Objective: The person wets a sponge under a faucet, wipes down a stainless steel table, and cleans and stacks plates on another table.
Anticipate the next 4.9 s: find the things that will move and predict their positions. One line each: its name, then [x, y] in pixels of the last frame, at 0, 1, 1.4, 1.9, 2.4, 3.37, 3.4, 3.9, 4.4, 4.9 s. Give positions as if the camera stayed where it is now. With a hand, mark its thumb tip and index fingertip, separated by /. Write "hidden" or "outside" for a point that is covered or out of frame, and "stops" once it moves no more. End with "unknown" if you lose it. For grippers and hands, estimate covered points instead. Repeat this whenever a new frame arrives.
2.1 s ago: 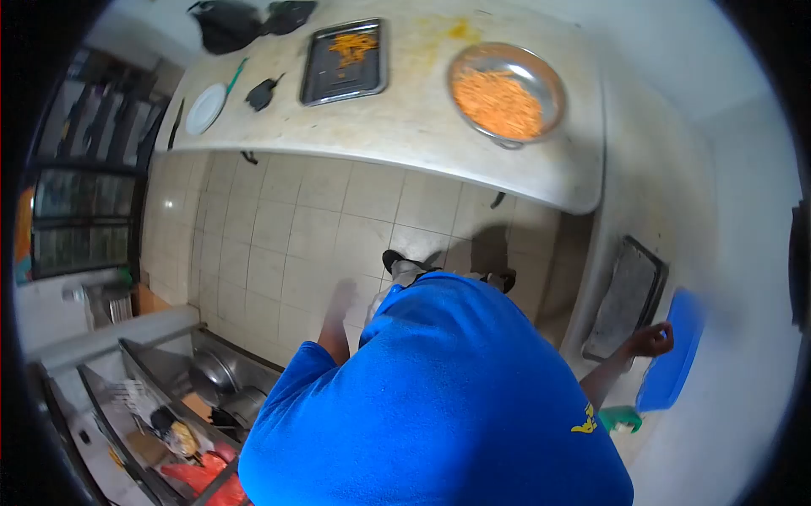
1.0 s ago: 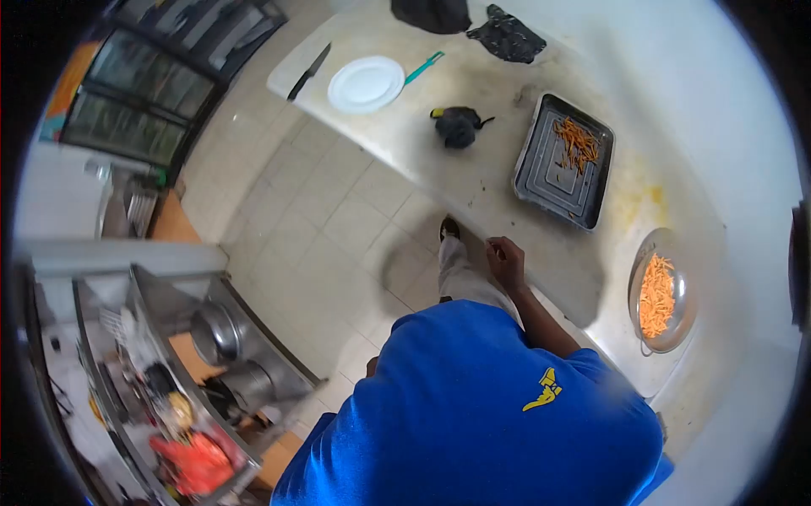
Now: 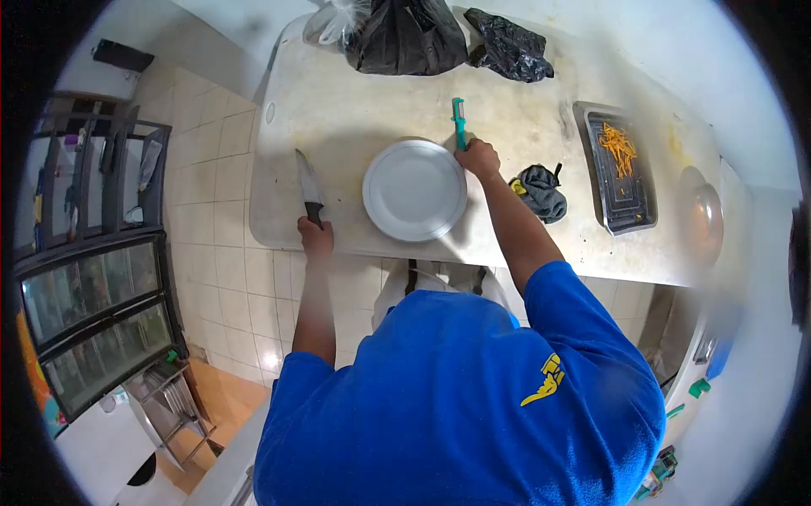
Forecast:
black-handled kitchen knife: [309, 191] [573, 223] [644, 265] [698, 280] [711, 291] [691, 407] [689, 411] [657, 446] stops
teal vegetable peeler: [459, 125] [629, 262] [695, 298] [724, 324] [693, 404] [695, 429] [695, 429] [676, 442] [659, 453] [661, 444]
left hand: [324, 221]/[308, 218] [585, 281]/[587, 267] [654, 305]/[659, 292] [704, 295]/[708, 286] [716, 316]/[718, 306] [696, 401]/[699, 400] [695, 403]/[698, 402] [699, 372]/[701, 373] [692, 369]/[693, 368] [642, 367]/[642, 361]
right hand: [458, 150]/[470, 148] [633, 293]/[638, 285] [685, 316]/[688, 311] [709, 332]/[709, 331] [678, 409]/[677, 411] [700, 400]/[701, 397] [698, 403]/[700, 400] [653, 448]/[654, 450] [653, 456]/[657, 452] [658, 445]/[662, 445]

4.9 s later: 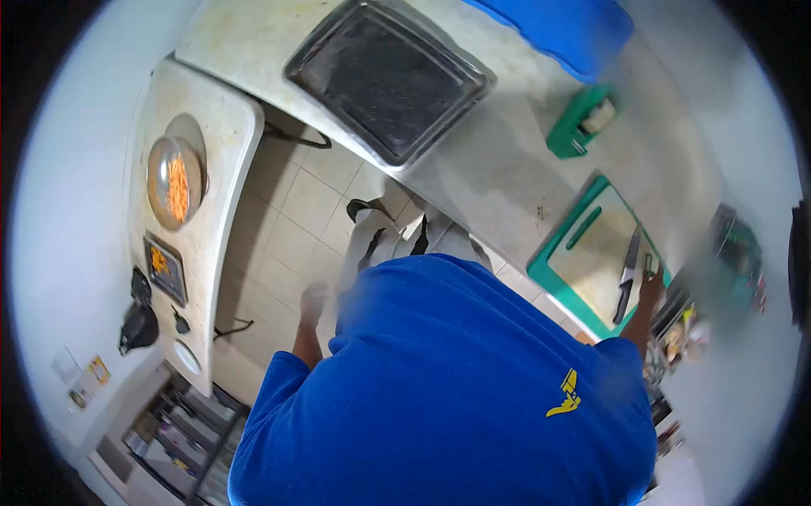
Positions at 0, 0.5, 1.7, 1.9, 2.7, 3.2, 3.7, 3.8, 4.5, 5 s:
left hand: [323, 295]/[324, 286] [327, 320]/[325, 311] [296, 391]/[303, 389] [309, 382]/[314, 379] [266, 426]/[268, 424] [286, 415]/[289, 412] [298, 460]/[301, 458] [296, 463]/[298, 462] [240, 419]/[241, 417] [262, 440]/[264, 439]
right hand: [646, 269]/[660, 261] [622, 194]/[625, 183] [170, 336]/[169, 340] [172, 351]/[172, 354] [205, 407]/[206, 409] [232, 453]/[232, 454] [225, 404]/[222, 399] [214, 405]/[209, 399] [198, 370]/[196, 367] [180, 326]/[182, 322]

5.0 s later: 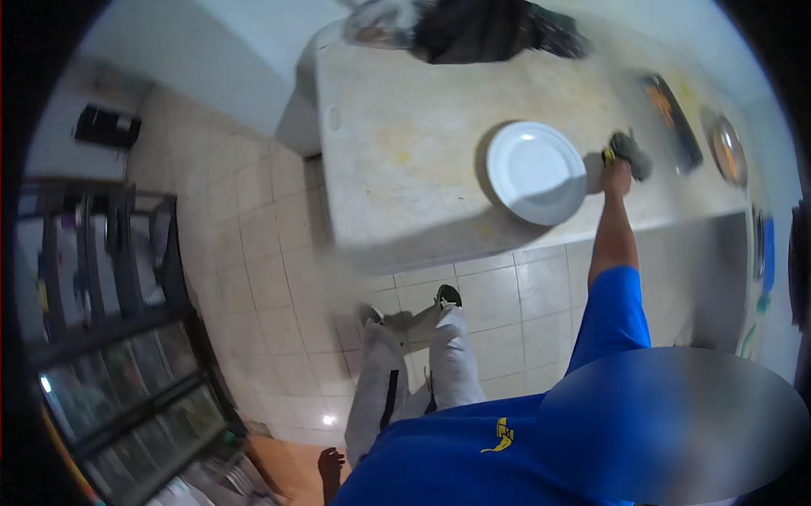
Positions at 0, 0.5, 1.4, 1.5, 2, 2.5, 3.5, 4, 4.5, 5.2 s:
yellow and dark grey cleaning cloth: [627, 156] [199, 181] [178, 440] [179, 448] [202, 497] outside outside outside outside outside
left hand: [336, 450]/[336, 447] [338, 435]/[339, 433] [305, 477]/[308, 473] [294, 485]/[296, 481] [296, 484]/[298, 480] outside outside outside outside outside
right hand: [609, 156]/[611, 158] [94, 206]/outside [171, 426]/[171, 423] [179, 437]/[177, 438] [197, 490]/[197, 489] outside outside outside outside outside

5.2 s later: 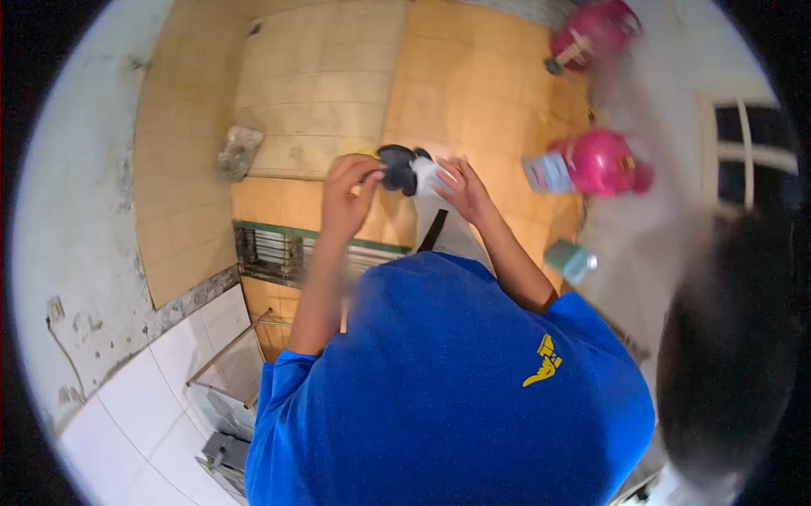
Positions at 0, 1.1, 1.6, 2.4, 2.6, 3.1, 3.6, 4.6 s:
yellow and dark grey cleaning cloth: [395, 168] [224, 19] [217, 27] [166, 52] [158, 57] [168, 67] [164, 69] [169, 61]
left hand: [377, 177]/[379, 168] [146, 51]/[142, 55] [138, 60]/[138, 68] [136, 60]/[137, 65] [134, 62]/[136, 66] [159, 67]/[164, 65] stops
right hand: [465, 159]/[447, 161] [234, 8]/[223, 19] [221, 19]/[220, 27] [165, 49]/[166, 54] [158, 50]/[157, 58] [165, 59]/[167, 67] [156, 64]/[160, 65] [170, 64]/[167, 60]

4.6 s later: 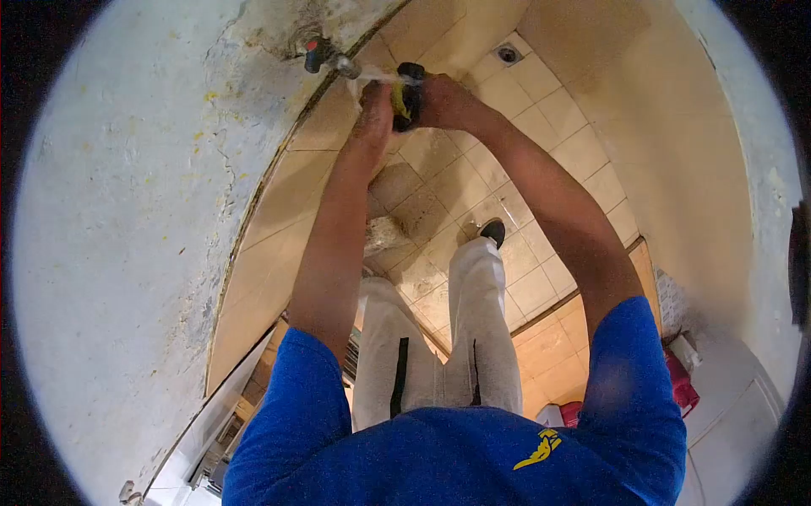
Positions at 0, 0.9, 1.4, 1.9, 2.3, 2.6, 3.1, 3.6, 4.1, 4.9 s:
yellow and dark grey cleaning cloth: [405, 97] [407, 98] [403, 113] [434, 116] [443, 124] [420, 108] [407, 134] [423, 102] [445, 116] [424, 157]
left hand: [374, 77]/[389, 80] [401, 118]/[396, 95] [403, 107]/[404, 89] [426, 121]/[414, 98] [415, 102]/[409, 87] [421, 91]/[412, 87] [385, 97]/[400, 92] [339, 112]/[357, 102] [361, 118]/[379, 116] [379, 134]/[393, 133]
right hand: [404, 124]/[401, 83] [415, 104]/[420, 94] [420, 133]/[430, 126] [430, 97]/[432, 87] [436, 84]/[441, 71] [430, 81]/[436, 62] [422, 123]/[420, 111] [462, 71]/[445, 68] [493, 68]/[445, 84] [474, 117]/[442, 131]

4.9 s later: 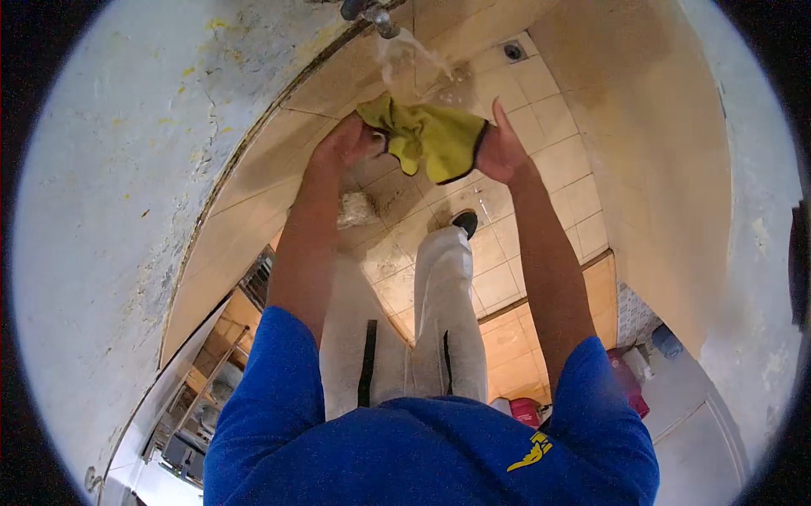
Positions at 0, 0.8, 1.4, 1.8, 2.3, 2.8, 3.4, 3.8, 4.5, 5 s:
yellow and dark grey cleaning cloth: [426, 137] [442, 99] [436, 121] [478, 199] [460, 158] [446, 163] [419, 188] [401, 172] [444, 124] [443, 116]
left hand: [383, 104]/[396, 106] [365, 104]/[366, 100] [348, 131]/[344, 123] [427, 190]/[422, 189] [421, 149]/[433, 146] [380, 166]/[368, 137] [370, 149]/[384, 147] [397, 137]/[450, 138] [421, 136]/[438, 115] [419, 99]/[421, 81]
right hand: [487, 106]/[449, 113] [526, 104]/[522, 101] [547, 108]/[548, 103] [544, 133]/[514, 117] [465, 216]/[484, 167] [503, 171]/[505, 131] [446, 190]/[428, 172] [445, 190]/[418, 168] [457, 143]/[455, 126] [453, 96]/[443, 117]

